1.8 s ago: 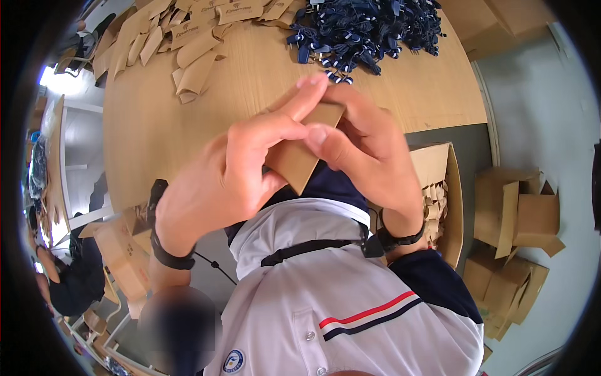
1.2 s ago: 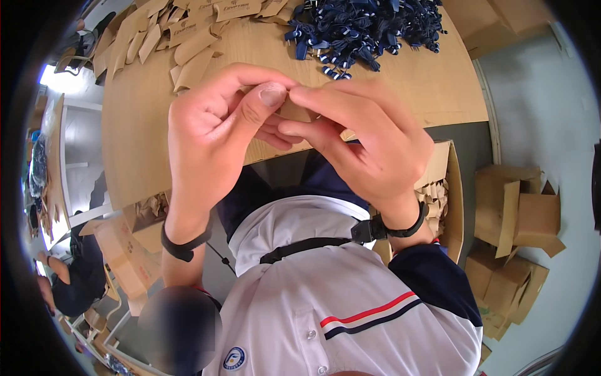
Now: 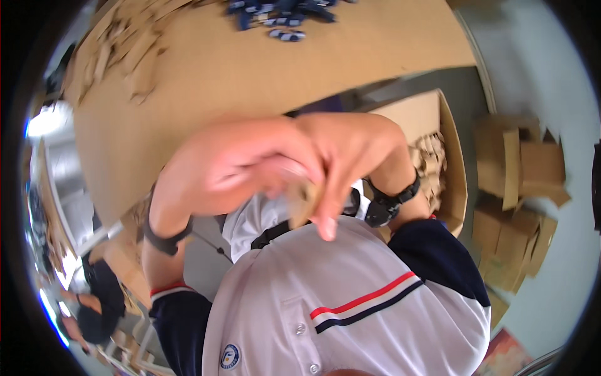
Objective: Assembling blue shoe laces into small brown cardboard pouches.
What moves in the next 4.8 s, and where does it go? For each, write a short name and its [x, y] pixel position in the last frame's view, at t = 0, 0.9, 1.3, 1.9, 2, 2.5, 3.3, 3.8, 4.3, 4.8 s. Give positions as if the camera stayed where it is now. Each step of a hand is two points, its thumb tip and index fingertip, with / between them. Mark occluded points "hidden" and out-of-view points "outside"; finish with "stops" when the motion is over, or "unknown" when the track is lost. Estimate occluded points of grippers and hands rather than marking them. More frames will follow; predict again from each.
large cardboard box of pouches: [428, 160] [411, 168] [414, 168] [426, 159] [433, 159] [363, 186] stops
small brown cardboard pouch: [135, 55] [135, 55] [135, 55] [135, 55] [135, 55] [135, 55] [135, 55] [135, 55] [135, 55] [132, 74]
small brown cardboard pouch: [142, 75] [142, 75] [142, 75] [142, 75] [142, 75] [142, 75] [142, 75] [142, 75] [142, 75] [113, 105]
left hand: [310, 173]/[320, 159] [255, 128]/[235, 70] [241, 145]/[224, 95] [243, 142]/[227, 95] [246, 139]/[230, 89] [226, 151]/[206, 110] [209, 143]/[197, 113] [193, 7]/outside [166, 23]/[161, 9] [142, 86]/[133, 72]
right hand: [323, 236]/[288, 202] [455, 165]/[462, 177] [398, 132]/[397, 143] [388, 82]/[406, 78] [397, 87]/[411, 86] [463, 93]/[475, 89] outside unknown

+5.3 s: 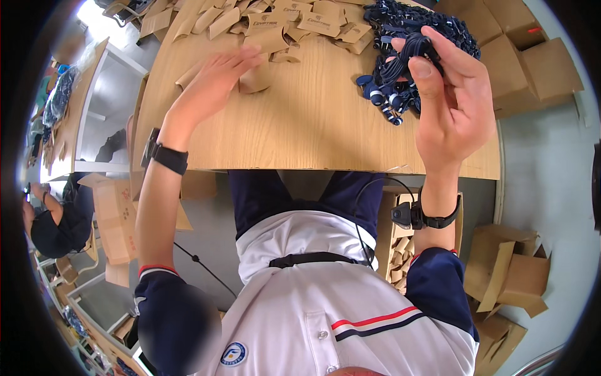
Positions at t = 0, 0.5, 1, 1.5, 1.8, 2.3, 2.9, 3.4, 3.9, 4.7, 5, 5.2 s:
coiled blue corded bundle: [406, 56] [421, 59] [378, 91] [379, 89] [359, 84] [319, 116] hidden hidden hidden hidden hidden hidden
small brown cardboard pouch: [254, 75] [323, 110] [344, 141] [341, 140] [338, 131] [323, 135] [318, 140] [358, 86] [360, 97] [363, 124] [361, 128] [374, 173]
left hand: [232, 76]/[253, 57] [342, 128]/[348, 101] [375, 154]/[364, 132] [377, 150]/[374, 137] [370, 146]/[364, 133] [357, 144]/[361, 141] [338, 155]/[337, 142] [325, 72]/[347, 74] [349, 156]/[356, 144] [338, 120]/[329, 122] [353, 103]/[342, 78] [368, 167]/[376, 120]
right hand: [419, 58]/[429, 34] [470, 47]/[452, 13] [410, 83]/[395, 59] [410, 87]/[399, 40] [397, 76]/[383, 43] [356, 116]/[337, 101] [335, 144]/[323, 123] [343, 120]/[356, 101] [387, 135]/[376, 60] [317, 144]/[319, 138] [323, 138]/[337, 105] [336, 168]/[337, 144]

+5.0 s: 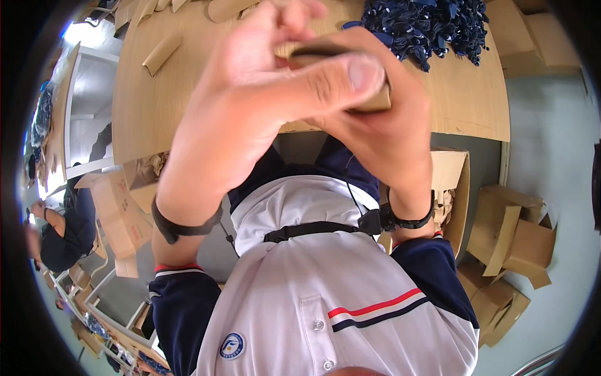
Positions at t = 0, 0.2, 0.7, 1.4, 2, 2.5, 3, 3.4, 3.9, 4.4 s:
small brown cardboard pouch: [347, 80] [368, 137] [379, 54] [340, 55] [309, 58] [361, 130] [364, 130] [363, 128] [364, 122] [324, 68]
left hand: [328, 46]/[315, 19] [357, 133]/[367, 70] [361, 92]/[358, 81] [357, 58]/[350, 52] [287, 50]/[300, 42] [338, 118]/[353, 110] [339, 108]/[362, 102] [342, 106]/[357, 101] [352, 100]/[358, 96] [308, 59]/[309, 34]
right hand: [298, 97]/[312, 54] [319, 134]/[316, 104] [345, 77]/[338, 27] [367, 67]/[365, 65] [332, 84]/[335, 53] [320, 126]/[324, 94] [320, 114]/[329, 85] [325, 110]/[332, 79] [330, 102]/[336, 72] [343, 62]/[350, 48]

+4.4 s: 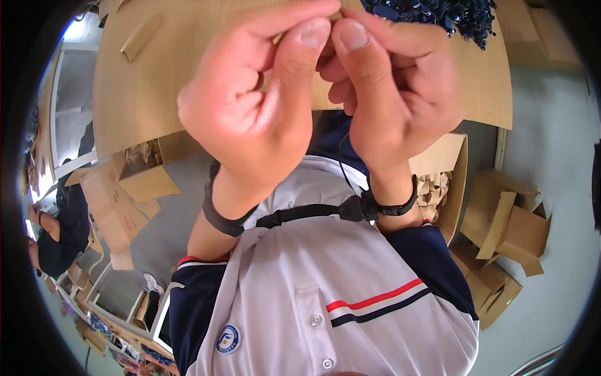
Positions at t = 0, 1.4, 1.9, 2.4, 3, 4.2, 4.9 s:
small brown cardboard pouch: [329, 39] [487, 157] hidden hidden hidden hidden hidden
coiled blue corded bundle: hidden hidden hidden [477, 1] outside [416, 42] [450, 8]
left hand: [309, 27]/outside [419, 194]/[424, 74] unknown
right hand: [352, 32]/[361, 18] [479, 153]/[476, 131] [480, 117]/[483, 111] outside unknown

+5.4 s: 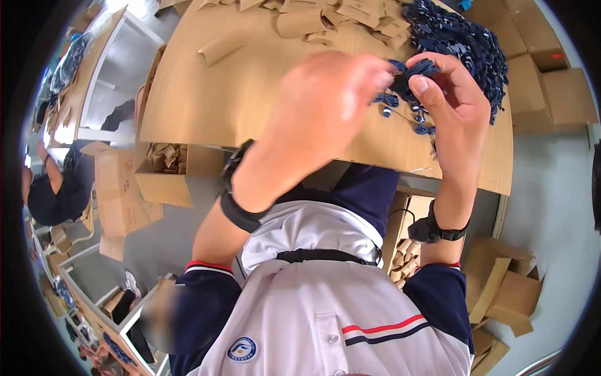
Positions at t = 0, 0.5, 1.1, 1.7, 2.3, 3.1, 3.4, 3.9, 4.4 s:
coiled blue corded bundle: [413, 75] [450, 41] [485, 86] [490, 123] [422, 102] hidden hidden hidden hidden
small brown cardboard pouch: [300, 23] [301, 23] [343, 108] [378, 100] [400, 152] [360, 138] [350, 104] [423, 84] [434, 113]
left hand: [364, 69]/[366, 50] [289, 32]/[293, 11] [317, 114]/[331, 101] [378, 116]/[390, 91] [421, 175]/[419, 153] [375, 156]/[377, 142] [374, 114]/[384, 116] [405, 85]/[397, 52] [399, 171]/[410, 169]
right hand: [417, 77]/[417, 61] [458, 41]/[466, 14] [521, 80]/[500, 28] unknown

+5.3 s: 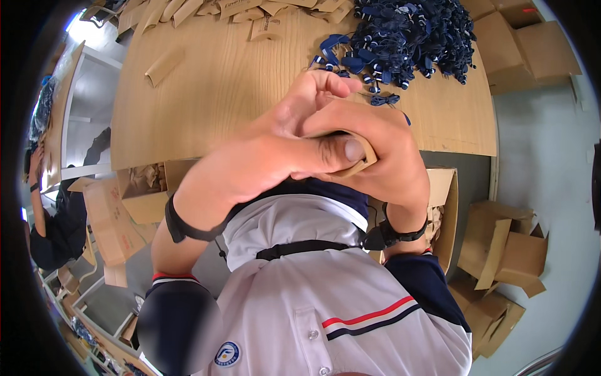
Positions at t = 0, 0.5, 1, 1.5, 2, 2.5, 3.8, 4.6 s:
small brown cardboard pouch: [351, 158] [384, 91] [355, 148] [332, 112] [306, 74] [352, 211] hidden hidden
coiled blue corded bundle: [384, 100] [384, 100] [384, 100] [384, 100] [384, 100] [384, 100] [407, 109] [381, 59]
left hand: [351, 137]/[350, 88] [347, 126]/[367, 117] [326, 153]/[364, 111] [346, 87]/[356, 81] [297, 85]/[305, 69] [365, 184]/[374, 188] [390, 106]/[401, 97] [371, 74]/[348, 19]
right hand: [307, 162]/[305, 123] [355, 112]/[348, 76] [371, 120]/[363, 101] [365, 101]/[365, 90] [334, 98]/[332, 77] [347, 238]/[327, 207] [439, 179]/[447, 164] [406, 81]/[419, 40]

